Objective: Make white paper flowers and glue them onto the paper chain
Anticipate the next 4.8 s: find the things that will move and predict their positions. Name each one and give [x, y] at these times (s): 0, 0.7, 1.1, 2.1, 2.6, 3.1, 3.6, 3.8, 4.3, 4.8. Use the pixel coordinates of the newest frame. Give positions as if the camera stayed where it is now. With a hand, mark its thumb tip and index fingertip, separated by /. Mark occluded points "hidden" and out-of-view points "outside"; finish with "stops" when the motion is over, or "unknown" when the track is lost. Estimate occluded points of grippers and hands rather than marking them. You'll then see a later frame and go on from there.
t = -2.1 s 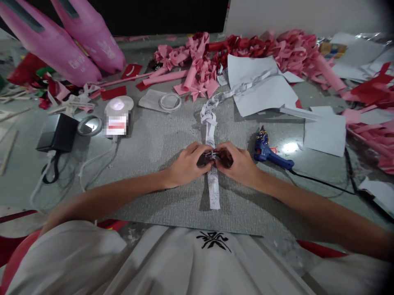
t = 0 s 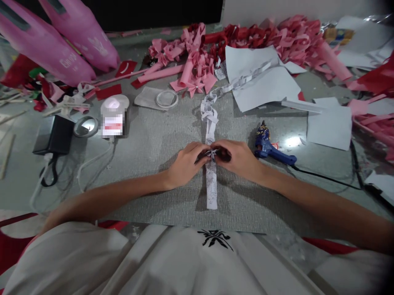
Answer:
left hand: [207, 157]/[210, 151] [204, 151]/[203, 151] [211, 158]/[209, 144] [210, 154]/[213, 150] [204, 143]/[214, 143] [203, 147]/[211, 149] [206, 151]/[214, 144] [207, 154]/[213, 145] [212, 160]/[220, 150] [211, 162]/[220, 147]
right hand: [216, 157]/[210, 150] [220, 150]/[213, 142] [220, 153]/[215, 142] [222, 156]/[214, 147] [217, 157]/[213, 147] [216, 158]/[211, 150] [219, 155]/[210, 146] [219, 155]/[209, 148] [220, 156]/[212, 151] [219, 156]/[210, 145]

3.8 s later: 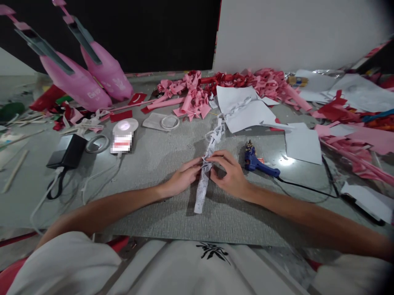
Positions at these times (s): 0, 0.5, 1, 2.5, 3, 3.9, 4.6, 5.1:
white paper stick with chain and flower: [208, 158] [209, 160] [208, 159] [205, 162] [199, 154] [196, 150] [199, 151] [202, 151]
large white paper sheet: [244, 111] [244, 111] [244, 111] [244, 111] [244, 111] [253, 96] [257, 108] [250, 103]
left hand: [203, 167]/[209, 160] [208, 172]/[215, 164] [208, 174]/[215, 162] [206, 162]/[209, 167] [201, 157]/[200, 160] [197, 159]/[191, 150] [196, 157]/[192, 149] [200, 160]/[189, 147]
right hand: [214, 168]/[206, 162] [215, 170]/[208, 164] [214, 169]/[206, 159] [211, 176]/[208, 165] [210, 173]/[206, 160] [283, 92]/[286, 95] [289, 100]/[296, 112] [278, 95]/[274, 105]

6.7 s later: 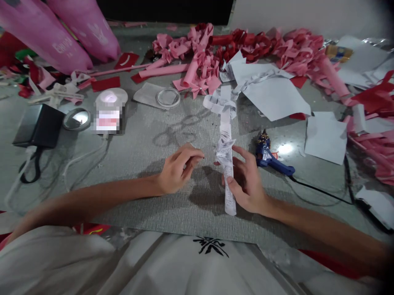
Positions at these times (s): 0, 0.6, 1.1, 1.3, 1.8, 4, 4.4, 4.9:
white paper stick with chain and flower: [226, 147] [224, 149] [222, 148] [221, 148] [214, 146] [220, 136] [208, 132] [211, 126]
white paper flower: hidden hidden hidden hidden hidden [270, 110] [227, 169] [216, 182]
left hand: [199, 159]/[204, 159] [204, 158]/[201, 150] [204, 161]/[203, 153] [199, 156]/[205, 146] [206, 156]/[206, 147] [208, 160]/[200, 143] [208, 156]/[199, 144] [204, 152]/[203, 147]
right hand: [226, 177]/[232, 148] [226, 182]/[231, 152] [222, 185]/[230, 152] [222, 183]/[229, 151] [220, 178]/[221, 150] [273, 106]/[274, 105] [245, 165]/[238, 155] [275, 166]/[271, 158]

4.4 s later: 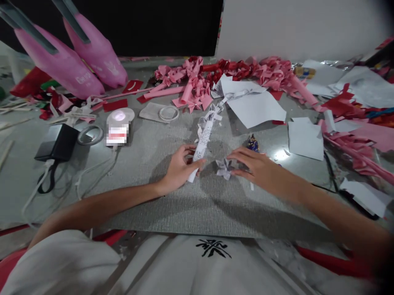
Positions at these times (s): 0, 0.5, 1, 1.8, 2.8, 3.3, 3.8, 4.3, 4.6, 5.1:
white paper stick with chain and flower: [205, 138] [207, 132] [213, 139] stops
blue hot glue gun: [253, 147] [258, 157] [275, 151] [257, 149] [253, 168] [252, 168] stops
white paper flower: [223, 169] [215, 181] [219, 182] [214, 170] [209, 161] stops
left hand: [206, 158]/[197, 149] [202, 155]/[202, 151] [219, 189]/[221, 179] [214, 173]/[211, 163] [210, 164]/[206, 159] [212, 168]/[208, 164] [212, 168]/[207, 164] [210, 167]/[205, 162] stops
right hand: [239, 164]/[232, 156] [265, 164]/[262, 157] [267, 160]/[264, 165] [257, 161]/[248, 168] [251, 183]/[248, 185] [249, 182]/[253, 188] [247, 181]/[255, 189] unknown

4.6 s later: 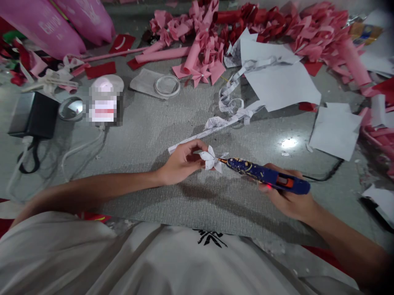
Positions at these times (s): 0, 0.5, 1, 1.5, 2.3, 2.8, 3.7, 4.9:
blue hot glue gun: [267, 175] [266, 174] [270, 173] [273, 172] [272, 173] [272, 176] [270, 184] [272, 179]
left hand: [212, 163]/[206, 155] [212, 163]/[206, 155] [211, 161]/[205, 153] [213, 166]/[213, 160] [213, 165]/[212, 159] stops
right hand: [254, 184]/[258, 184] [253, 184]/[258, 184] [256, 182]/[262, 182] [259, 185]/[263, 190] [259, 185]/[265, 192] [259, 186]/[265, 189] [256, 193]/[252, 178] [259, 186]/[276, 192]

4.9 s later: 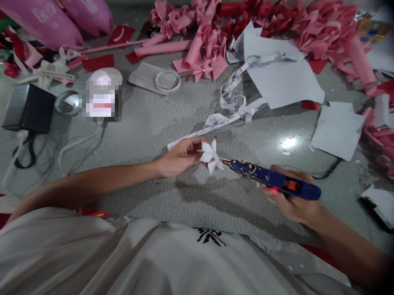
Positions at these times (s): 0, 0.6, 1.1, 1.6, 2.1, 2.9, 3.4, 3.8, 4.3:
blue hot glue gun: [273, 179] [270, 179] [267, 182] [266, 184] [273, 177] [274, 177] [274, 177] [278, 178] [275, 181]
right hand: [259, 185]/[276, 191] [258, 189]/[258, 179] [255, 192]/[256, 186] [256, 194]/[252, 174] [259, 183]/[267, 187] [258, 183]/[271, 191] [258, 184]/[269, 192] [263, 182]/[271, 190] [259, 187]/[266, 189]

